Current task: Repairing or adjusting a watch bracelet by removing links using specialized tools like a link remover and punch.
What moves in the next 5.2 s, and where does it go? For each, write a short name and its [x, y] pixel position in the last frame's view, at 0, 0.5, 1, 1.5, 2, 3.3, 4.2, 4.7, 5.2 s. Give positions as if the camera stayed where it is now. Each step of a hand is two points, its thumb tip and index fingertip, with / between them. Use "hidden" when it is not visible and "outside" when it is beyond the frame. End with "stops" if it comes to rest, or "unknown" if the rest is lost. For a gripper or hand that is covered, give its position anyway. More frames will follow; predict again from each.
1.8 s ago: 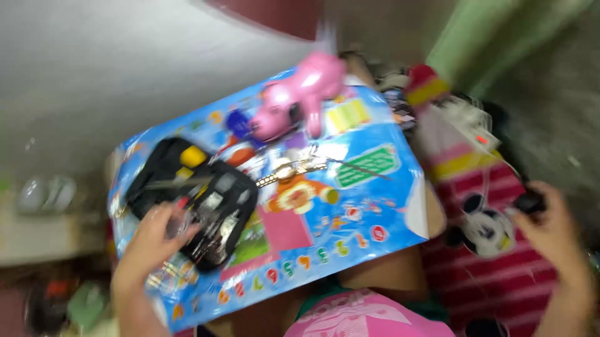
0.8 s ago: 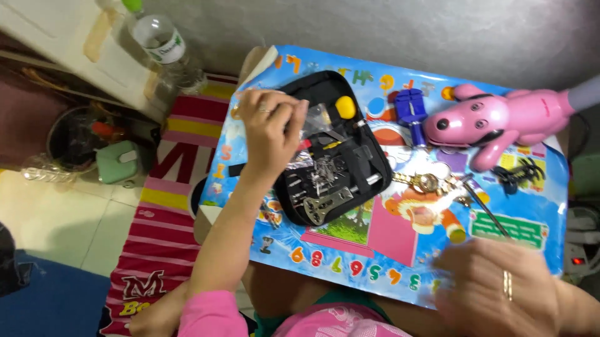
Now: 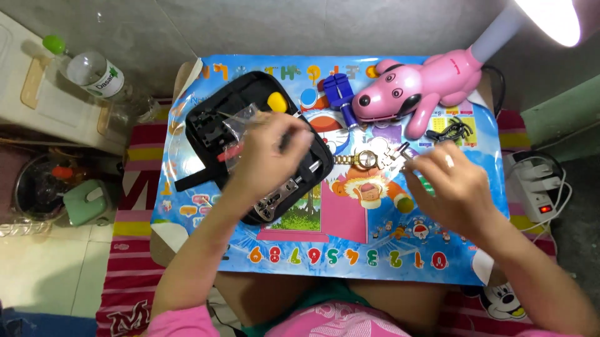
gold metal bracelet watch: [366, 160] [366, 154] [373, 152] [311, 146] [319, 173] [350, 193] [359, 183] [368, 191] hidden
blue link remover tool: [339, 94] [339, 94] [339, 94] [324, 77] [359, 166] [393, 208] [392, 198] [390, 199] hidden
left hand: [306, 135]/[307, 133] [361, 161]/[354, 138] [361, 160]/[361, 151] [313, 135]/[307, 127] [343, 194]/[341, 145] [344, 199]/[356, 181] [350, 195]/[355, 173] [359, 194]/[360, 182] [367, 203]/[371, 193]
right hand: [409, 166]/[411, 166] [368, 163]/[370, 140] [374, 150]/[373, 147] [330, 101]/[340, 74] [373, 178]/[382, 163] [409, 227]/[416, 208] [395, 213]/[397, 195] [398, 212]/[399, 196] [392, 200]/[389, 193]

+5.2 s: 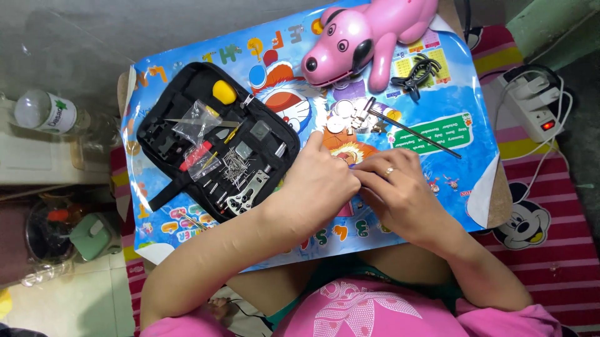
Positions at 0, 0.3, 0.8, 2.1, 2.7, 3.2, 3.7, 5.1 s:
blue link remover tool: hidden hidden hidden [363, 172] [358, 174] [354, 176] hidden [361, 193]
left hand: [336, 188]/[337, 176] [343, 175]/[345, 175] [343, 175]/[343, 176] [338, 183]/[342, 175] [341, 177]/[341, 181] [335, 177]/[333, 184] [346, 176]/[343, 190] [320, 203]/[332, 178]
right hand: [356, 181]/[349, 174] [354, 179]/[356, 178] [362, 172]/[356, 174] [362, 172]/[355, 171] [357, 176]/[353, 174] [359, 175]/[353, 170] [360, 178]/[355, 170] [397, 220]/[391, 194]

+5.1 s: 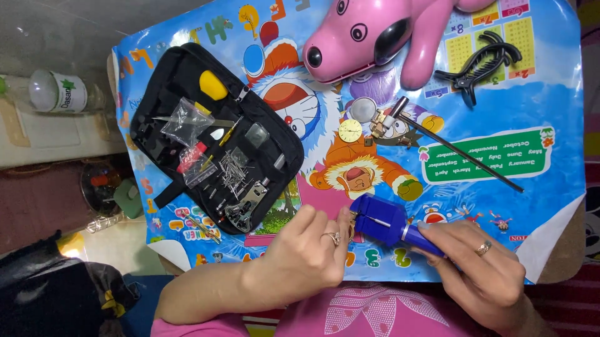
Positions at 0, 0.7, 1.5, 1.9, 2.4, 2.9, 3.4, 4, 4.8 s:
gold metal bracelet watch: [351, 227] [315, 198] [342, 207] [341, 207] [340, 207] [350, 223] [353, 220] [356, 215] [356, 222]
blue link remover tool: [384, 222] [391, 229] [373, 200] [364, 203] [362, 205] [367, 197] [363, 202] [369, 200] [355, 212]
small black-handled hammer: [457, 152] [457, 152] [457, 152] [457, 152] [457, 152] [457, 152] [457, 152] [457, 152] [439, 145]
left hand: [330, 234]/[348, 207] [324, 212]/[328, 199] [334, 213]/[337, 206] [331, 212]/[339, 203] [334, 214]/[338, 195] [339, 229]/[347, 224] [346, 224]/[348, 220] [348, 219]/[348, 215] [346, 226]/[349, 217]
right hand: [426, 257]/[424, 229] [468, 215]/[469, 187] [419, 202]/[382, 164] [410, 205]/[373, 169] [402, 207]/[371, 170] [412, 174]/[357, 166] [379, 182]/[342, 168] [382, 181]/[349, 169] [412, 164]/[361, 152]

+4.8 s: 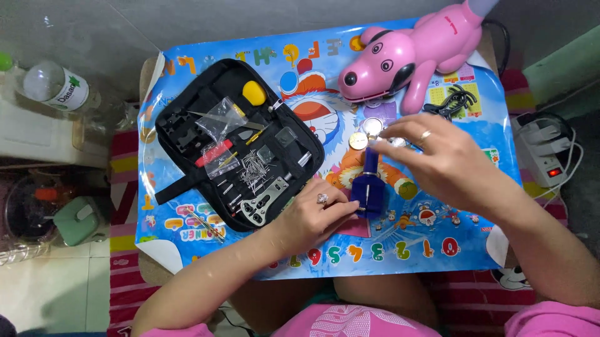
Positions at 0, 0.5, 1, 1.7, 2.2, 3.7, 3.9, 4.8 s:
blue link remover tool: [369, 190] [364, 192] [368, 192] [353, 204] [346, 203] [343, 206] [364, 218] [354, 197]
small black-handled hammer: [408, 146] [410, 144] [401, 152] [381, 170] stops
left hand: [352, 214]/[356, 205] [348, 214]/[353, 203] [347, 211]/[356, 205] [348, 228]/[349, 219] [346, 234]/[346, 221] [348, 229]/[344, 225] [353, 249]/[361, 222] [348, 222]/[358, 210]
right hand: [406, 158]/[375, 144] [433, 158]/[431, 139] [357, 157]/[364, 147] [350, 166]/[353, 155] [362, 174]/[337, 173] [316, 132]/[308, 115] [278, 181]/[268, 179] [288, 111]/[279, 103]

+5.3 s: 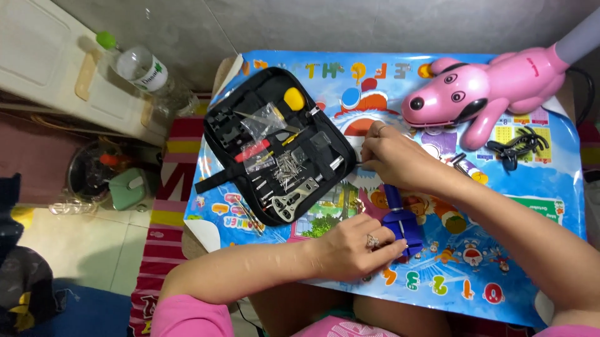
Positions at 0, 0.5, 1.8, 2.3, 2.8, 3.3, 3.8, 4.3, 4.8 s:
gold metal bracelet watch: hidden [401, 206] [398, 211] [402, 204] [397, 187] [383, 212] [381, 222] [396, 213] [400, 209]
blue link remover tool: [401, 228] [400, 190] [398, 188] [399, 186] stops
thin metal pin punch: [360, 164] [431, 186] [419, 202] [424, 198] [430, 196] [407, 212] [400, 216] [410, 209] [429, 185]
left hand: [394, 251]/[403, 244] [396, 215]/[401, 206] [394, 213]/[391, 209] [404, 206]/[401, 204] [398, 193]/[393, 190] [386, 198]/[388, 195] [391, 206]/[392, 203] [393, 215]/[402, 207] [395, 210]/[400, 204]
right hand: [371, 164]/[370, 163] [435, 206]/[425, 181] [429, 199]/[420, 196] [434, 192]/[427, 190] [437, 193]/[430, 189] [416, 217]/[414, 214] [406, 213]/[398, 209] [419, 203]/[415, 209] [437, 190]/[428, 183]

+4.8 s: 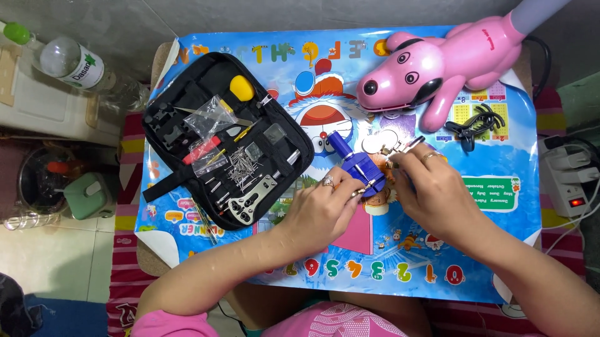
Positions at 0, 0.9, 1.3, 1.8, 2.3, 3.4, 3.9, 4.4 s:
gold metal bracelet watch: [360, 191] [358, 191] [359, 184] [372, 176] [369, 179] [356, 185] [354, 178] [349, 175]
blue link remover tool: [361, 170] [359, 163] [365, 161] [369, 162] [362, 158] stops
small black-handled hammer: [418, 145] [418, 145] [418, 145] [418, 145] [418, 145] [418, 145] [442, 171] [455, 171]
thin metal pin punch: [389, 163] [372, 186] [390, 167] [400, 156] [383, 172] [385, 171] [384, 168] [381, 164]
left hand: [355, 193]/[360, 186] [362, 189]/[363, 186] [366, 180]/[367, 175] [373, 175]/[379, 170] [371, 177]/[373, 177] [379, 176]/[374, 176] [375, 175]/[376, 175] [374, 173]/[370, 174]
right hand: [398, 168]/[388, 161] [377, 197]/[374, 189] [398, 159]/[394, 154] [411, 158]/[406, 151] [387, 179]/[384, 169] [384, 173]/[381, 169] [422, 182]/[433, 161] [471, 208]/[474, 189]

